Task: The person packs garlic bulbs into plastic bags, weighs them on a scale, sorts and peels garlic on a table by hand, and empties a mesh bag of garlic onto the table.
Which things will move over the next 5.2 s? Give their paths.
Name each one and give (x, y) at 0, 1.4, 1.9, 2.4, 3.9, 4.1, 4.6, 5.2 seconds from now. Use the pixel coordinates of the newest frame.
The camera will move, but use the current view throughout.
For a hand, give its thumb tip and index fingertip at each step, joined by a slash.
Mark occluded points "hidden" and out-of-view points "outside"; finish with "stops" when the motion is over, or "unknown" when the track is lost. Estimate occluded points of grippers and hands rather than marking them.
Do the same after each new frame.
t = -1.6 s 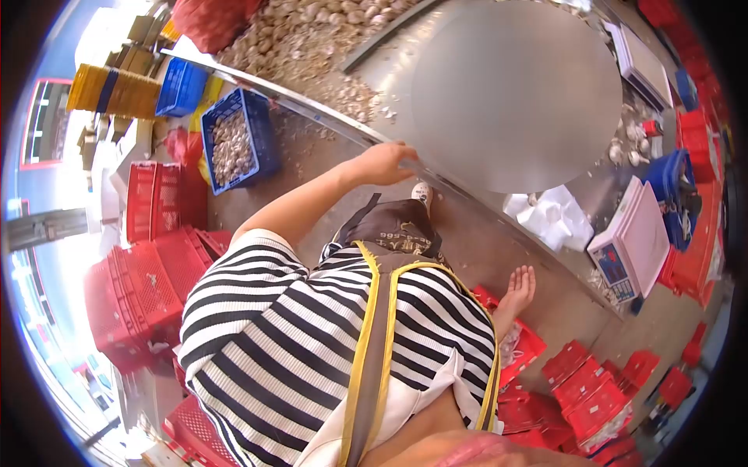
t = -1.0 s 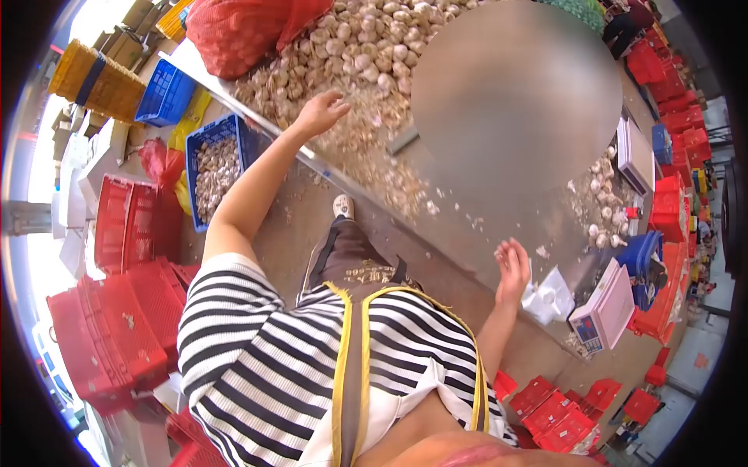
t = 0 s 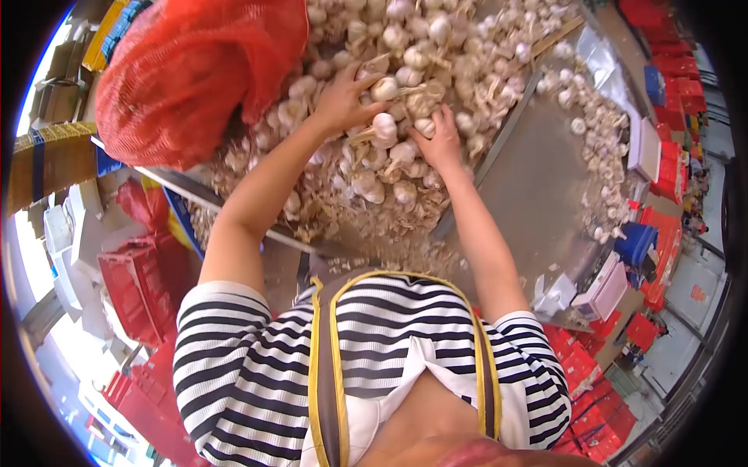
white garlic bulb: (425, 126) (443, 242) (538, 190) hidden hidden hidden hidden hidden
garlic bulb with stem: (385, 89) hidden (545, 172) hidden hidden hidden hidden hidden
white garlic bulb: hidden (408, 185) (408, 185) (411, 177) (494, 230) (556, 214) hidden hidden
white garlic bulb: hidden hidden hidden (310, 188) (505, 206) (561, 195) hidden hidden
left hand: (387, 106)/(383, 75) (454, 262)/(460, 225) (365, 166)/(353, 148) (317, 168)/(321, 159) (446, 230)/(447, 210) (419, 217)/(419, 203) (420, 229)/(417, 206) (422, 208)/(421, 201)
right hand: (410, 130)/(427, 112) (457, 221)/(423, 211) (561, 203)/(534, 170) (410, 190)/(416, 166) (528, 214)/(501, 198) (578, 217)/(568, 186) (477, 194)/(484, 171) (463, 176)/(463, 162)

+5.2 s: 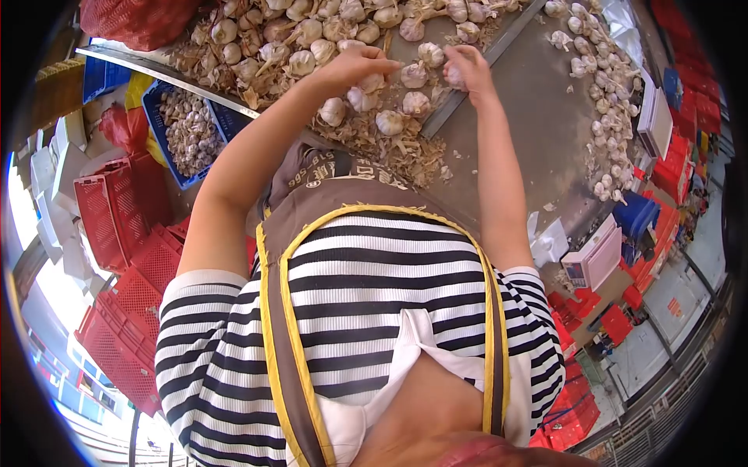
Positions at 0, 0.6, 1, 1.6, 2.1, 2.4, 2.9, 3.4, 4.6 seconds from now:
white garlic bulb: (431, 55) (465, 92) hidden hidden hidden hidden hidden hidden hidden
white garlic bulb: (413, 76) (408, 49) (382, 52) (492, 69) hidden hidden hidden hidden hidden
white garlic bulb: (372, 82) (386, 67) (361, 81) (517, 84) hidden hidden hidden hidden hidden
purplish garlic bulb: (416, 104) (416, 104) (411, 107) (518, 115) hidden hidden hidden hidden hidden
garlic bulb with stem: (389, 123) (389, 123) (389, 123) (389, 123) (359, 105) (373, 93) (397, 111) (423, 130) hidden
white garlic bulb: hidden hidden hidden hidden hidden (333, 42) (374, 61) (419, 105) hidden
left hand: (395, 73)/(396, 71) (403, 38)/(426, 61) (366, 41)/(409, 58) (424, 74)/(426, 52) (356, 57)/(368, 38) (338, 24)/(345, 21) (361, 66)/(368, 49) (414, 121)/(434, 91) (325, 60)/(318, 43)
right hand: (449, 53)/(452, 44) (458, 104)/(458, 81) (419, 116)/(416, 91) (529, 95)/(502, 59) (367, 118)/(366, 92) (375, 97)/(375, 83) (391, 141)/(380, 110) (429, 89)/(400, 87) (379, 74)/(373, 68)

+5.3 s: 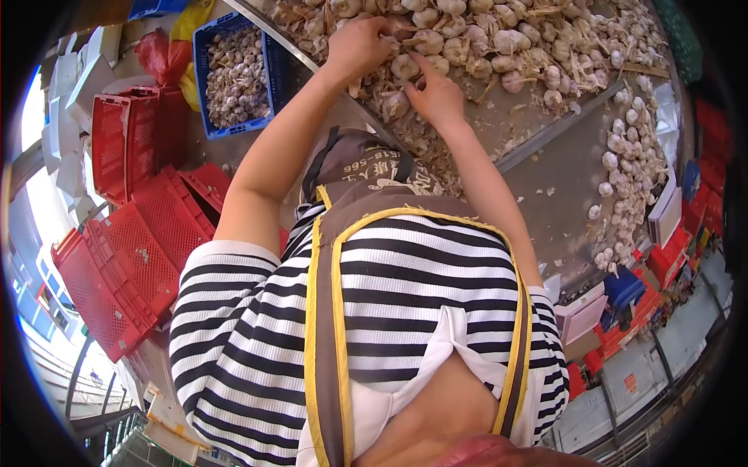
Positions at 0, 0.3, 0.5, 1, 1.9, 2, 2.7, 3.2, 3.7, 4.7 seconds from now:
white garlic bulb: (460, 125) (456, 128) (453, 130) (464, 135) (483, 144) (478, 144) (590, 187) hidden hidden hidden
white garlic bulb: (404, 67) (405, 78) (443, 95) (460, 103) (486, 118) hidden hidden hidden hidden hidden
garlic bulb with stem: hidden hidden hidden hidden (464, 66) (498, 107) (608, 189) hidden hidden hidden
left hand: (392, 42)/(388, 31) (397, 56)/(395, 39) (404, 62)/(401, 34) (234, 59)/(218, 52) (468, 86)/(477, 56) (490, 124)/(513, 99) (428, 129)/(436, 114) (437, 81)/(451, 58) (370, 47)/(364, 31) (446, 64)/(452, 38)
right hand: (408, 88)/(417, 64) (407, 92)/(415, 66) (439, 106)/(438, 85) (436, 86)/(446, 63) (504, 116)/(476, 101) (502, 122)/(480, 107) (603, 194)/(606, 186) (479, 92)/(450, 82) (398, 123)/(395, 94) (482, 63)/(504, 52)

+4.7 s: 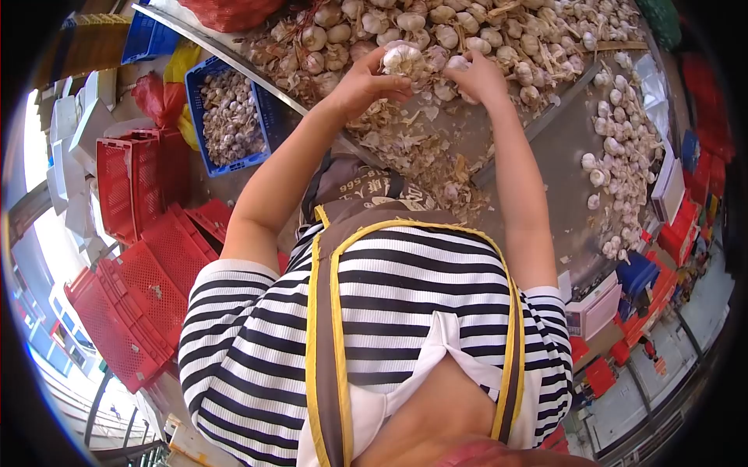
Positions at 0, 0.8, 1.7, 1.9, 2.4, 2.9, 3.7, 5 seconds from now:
large garlic bulb: (403, 62) (604, 161) hidden hidden hidden hidden hidden hidden
white garlic bulb: (458, 65) (601, 175) hidden hidden hidden hidden hidden hidden
garlic bulb with stem: hidden hidden (508, 102) (435, 47) hidden hidden hidden hidden
white garlic bulb: hidden hidden hidden hidden (397, 37) (422, 44) hidden hidden
garlic bulb with stem: hidden hidden hidden hidden (450, 39) (471, 82) hidden hidden
left hand: (408, 81)/(412, 55) (423, 34)/(437, 14) (434, 55)/(426, 56) (437, 76)/(438, 62) (399, 52)/(392, 34) (425, 61)/(417, 39) (429, 50)/(434, 32) (389, 66)/(404, 59)
right hand: (450, 73)/(471, 58) (612, 195)/(601, 146) (523, 109)/(509, 91) (469, 51)/(443, 26) (446, 43)/(450, 27) (485, 87)/(472, 76) (562, 88)/(550, 77) (430, 79)/(428, 80)

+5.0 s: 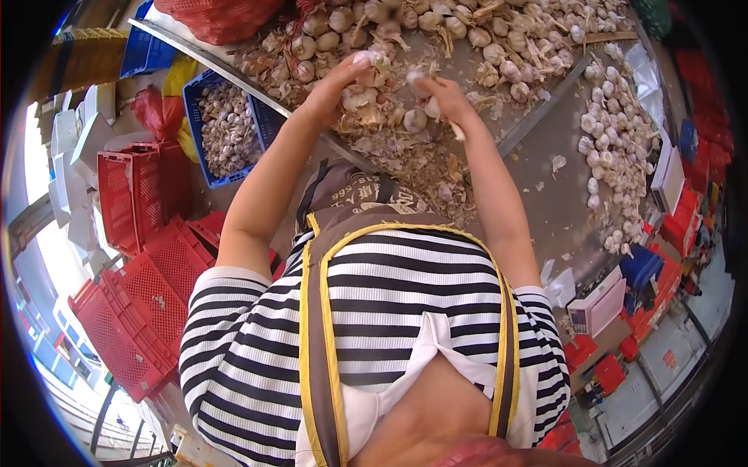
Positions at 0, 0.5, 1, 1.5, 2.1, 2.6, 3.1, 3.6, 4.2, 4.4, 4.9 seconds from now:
white garlic bulb: (367, 62) (510, 119) hidden hidden hidden hidden hidden hidden hidden hidden hidden
garlic bulb with stem: (435, 107) (508, 156) hidden hidden hidden hidden hidden hidden hidden hidden hidden
purplish garlic bulb: hidden hidden (472, 103) (433, 80) (431, 89) (472, 118) hidden hidden hidden hidden hidden
white garlic bulb: hidden hidden hidden hidden (378, 53) (458, 99) hidden hidden hidden hidden hidden
white garlic bulb: hidden hidden hidden hidden (414, 52) (481, 100) hidden hidden hidden hidden hidden
white garlic bulb: hidden hidden hidden hidden hidden hidden hidden (395, 75) (434, 69) (432, 79) (427, 109)
tan garlic bulb: hidden hidden hidden hidden hidden hidden hidden hidden (386, 50) (382, 52) (419, 73)
white garlic bulb: hidden hidden hidden hidden hidden hidden hidden (352, 76) (358, 79) (364, 82) (377, 35)
left hand: (373, 70)/(389, 63) (477, 135)/(490, 111) (394, 64)/(398, 48) (361, 76)/(364, 55) (380, 68)/(382, 41) (445, 105)/(466, 82) (328, 33)/(328, 15) (366, 47)/(357, 28) (366, 77)/(356, 62) (370, 88)/(362, 77) (369, 31)/(377, 28)
right hand: (417, 81)/(417, 83) (537, 131)/(517, 110) (477, 101)/(489, 91) (425, 60)/(427, 49) (434, 51)/(406, 54) (497, 101)/(470, 81) (567, 120)/(549, 94) (395, 88)/(401, 68) (422, 56)/(423, 45) (393, 66)/(385, 41) (438, 73)/(399, 76)

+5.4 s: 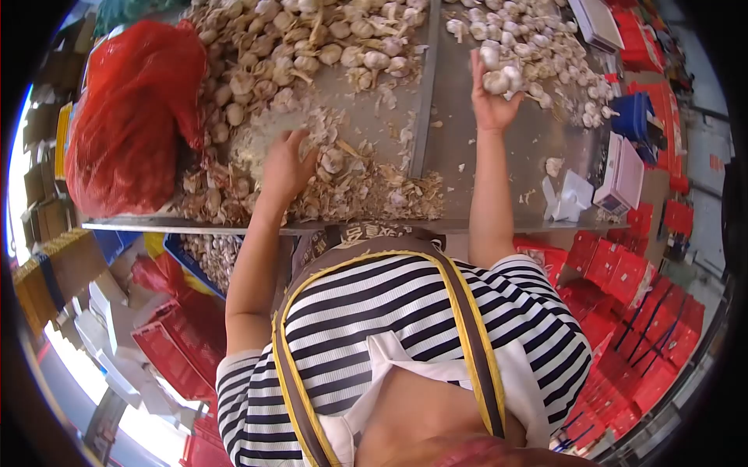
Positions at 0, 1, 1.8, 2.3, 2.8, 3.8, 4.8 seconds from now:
white garlic bulb: (333, 160) (361, 138) (328, 161) (305, 178) hidden hidden hidden
white garlic bulb: hidden hidden (274, 184) (288, 157) hidden hidden hidden
pair of garlic bulbs: hidden hidden (224, 183) (228, 210) (365, 122) hidden hidden
left hand: (313, 156)/(306, 138) (206, 179)/(202, 177) (235, 184)/(220, 182) (211, 213)/(235, 167) (315, 169)/(305, 140) (275, 209)/(273, 192) (398, 96)/(353, 37)
right hand: (524, 81)/(495, 54) (353, 116)/(349, 120) (278, 192)/(262, 167) (294, 135)/(273, 157) (388, 102)/(352, 110) (313, 162)/(300, 145) (336, 137)/(312, 149)

